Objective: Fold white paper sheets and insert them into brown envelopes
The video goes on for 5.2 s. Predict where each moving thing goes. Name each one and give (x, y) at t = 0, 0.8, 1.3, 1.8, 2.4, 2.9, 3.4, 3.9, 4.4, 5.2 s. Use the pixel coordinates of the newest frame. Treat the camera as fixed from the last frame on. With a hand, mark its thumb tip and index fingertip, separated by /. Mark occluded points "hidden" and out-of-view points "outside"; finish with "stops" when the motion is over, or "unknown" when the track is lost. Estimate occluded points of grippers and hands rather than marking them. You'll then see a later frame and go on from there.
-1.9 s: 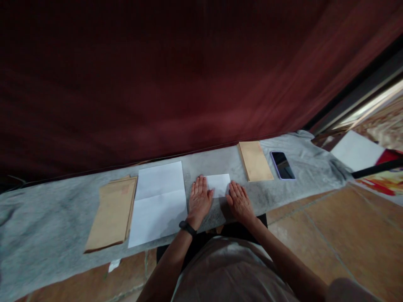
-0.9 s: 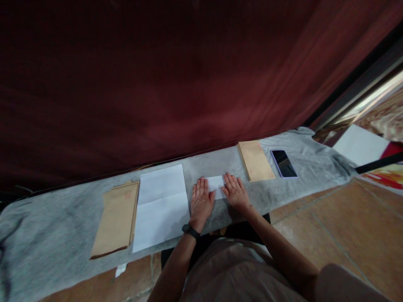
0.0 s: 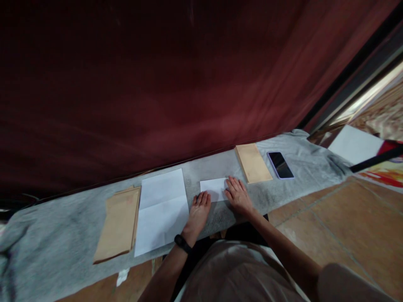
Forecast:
left hand: (203, 206)/(210, 197) (204, 195)/(201, 183) (210, 199)/(210, 189) (216, 200)/(207, 189) (216, 200)/(206, 189) (218, 197)/(212, 186) (216, 203)/(206, 192) (212, 211)/(207, 197) (217, 211)/(210, 197) (207, 199)/(202, 188)
right hand: (227, 192)/(226, 182) (230, 185)/(228, 180) (216, 201)/(213, 189) (225, 195)/(226, 183) (228, 195)/(230, 182) (228, 195)/(230, 182) (228, 195)/(230, 182) (220, 211)/(217, 197) (229, 210)/(228, 195) (227, 204)/(227, 189)

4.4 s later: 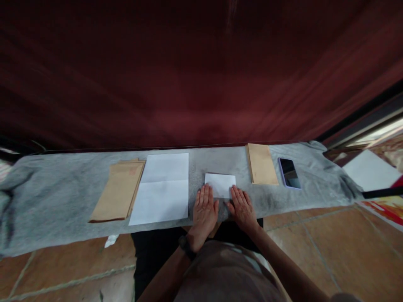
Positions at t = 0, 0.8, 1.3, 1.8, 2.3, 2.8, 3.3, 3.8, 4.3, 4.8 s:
folded white paper: (220, 185) (219, 185) (219, 189) (224, 176) (220, 186) stops
brown envelope: (117, 192) (117, 192) (117, 192) (117, 192) (117, 192) (117, 192) (117, 192) (117, 192) (117, 192) (110, 200)
left hand: (216, 201)/(212, 186) (208, 188)/(205, 176) (209, 187)/(205, 175) (204, 184)/(206, 183) (204, 190)/(201, 177) (220, 196)/(217, 183) (211, 195)/(209, 181) (215, 194)/(213, 180) (196, 190)/(192, 177) (112, 207)/(81, 210)
right hand: (228, 204)/(230, 189) (227, 197)/(230, 183) (224, 202)/(229, 185) (237, 181)/(236, 178) (232, 179)/(231, 174) (233, 181)/(235, 171) (221, 194)/(220, 182) (228, 192)/(230, 180) (217, 193)/(216, 181) unknown

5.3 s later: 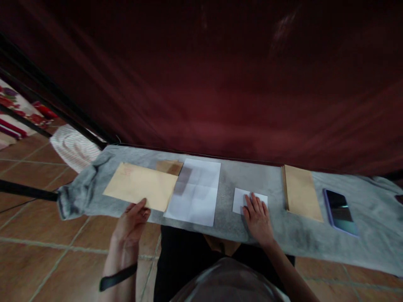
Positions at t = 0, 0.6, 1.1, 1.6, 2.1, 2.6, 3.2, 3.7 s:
folded white paper: (249, 203) (252, 203) (255, 200) (255, 202) (258, 206) stops
brown envelope: (173, 191) (197, 193) (197, 193) (197, 193) (199, 193) (202, 193) (210, 205) (222, 205)
right hand: (246, 210)/(246, 197) (245, 209)/(246, 196) (253, 212)/(251, 197) (260, 209)/(264, 196) (226, 194)/(222, 194) (230, 198)/(229, 200) (228, 216)/(225, 216) unknown

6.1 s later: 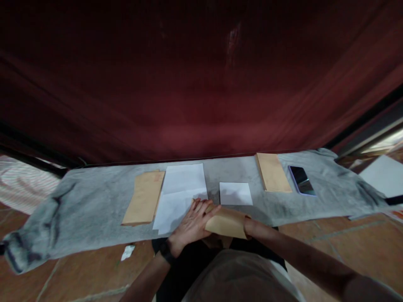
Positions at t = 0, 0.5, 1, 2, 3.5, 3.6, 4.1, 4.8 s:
brown envelope: (220, 221) (222, 222) (208, 208) (194, 200) (202, 199) (206, 199) (215, 200) (221, 191)
left hand: (211, 230)/(220, 207) (209, 229)/(221, 210) (202, 215)/(209, 196) (193, 213)/(193, 188) (204, 213)/(202, 188) (207, 215)/(206, 188) (218, 218)/(218, 189) (219, 206)/(224, 183)

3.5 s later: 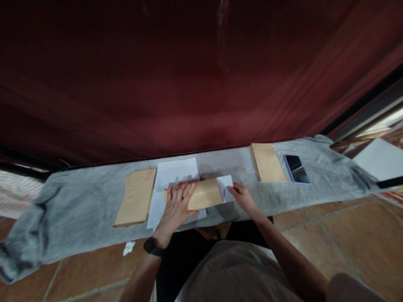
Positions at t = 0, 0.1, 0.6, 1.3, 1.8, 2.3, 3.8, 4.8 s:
folded white paper: (222, 189) (225, 189) (233, 185) hidden hidden (239, 184) hidden hidden
brown envelope: (195, 195) (199, 195) (208, 196) (214, 186) (220, 177) (217, 175) (222, 174) (219, 174)
left hand: (198, 209)/(194, 184) (201, 210)/(198, 184) (212, 213)/(211, 185) (213, 201)/(216, 178) (227, 189)/(226, 189) (223, 186)/(220, 186) (220, 183)/(217, 180) (233, 172)/(230, 161)
right hand: (228, 188)/(228, 194) (226, 189)/(225, 194) (231, 191)/(229, 194) (234, 191)/(233, 187) (236, 188)/(234, 186) (235, 188)/(232, 189) (243, 187)/(242, 181) (236, 194)/(231, 189)

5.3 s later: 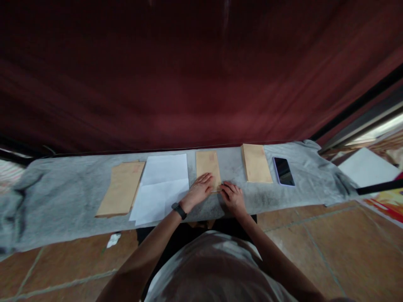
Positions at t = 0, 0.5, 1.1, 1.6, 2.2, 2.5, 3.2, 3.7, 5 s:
left hand: (213, 189)/(216, 179) (205, 193)/(208, 187) (200, 194)/(209, 187) (216, 173)/(214, 163) (218, 169)/(218, 160) (212, 188)/(214, 177) (206, 201)/(209, 192) (206, 197)/(209, 189) (204, 193)/(208, 189)
right hand: (222, 192)/(220, 187) (217, 191)/(212, 185) (216, 191)/(213, 185) (217, 191)/(212, 185) (217, 191)/(212, 184) (216, 191)/(212, 186) (208, 189)/(204, 180) (209, 165)/(207, 157) (218, 189)/(214, 184)

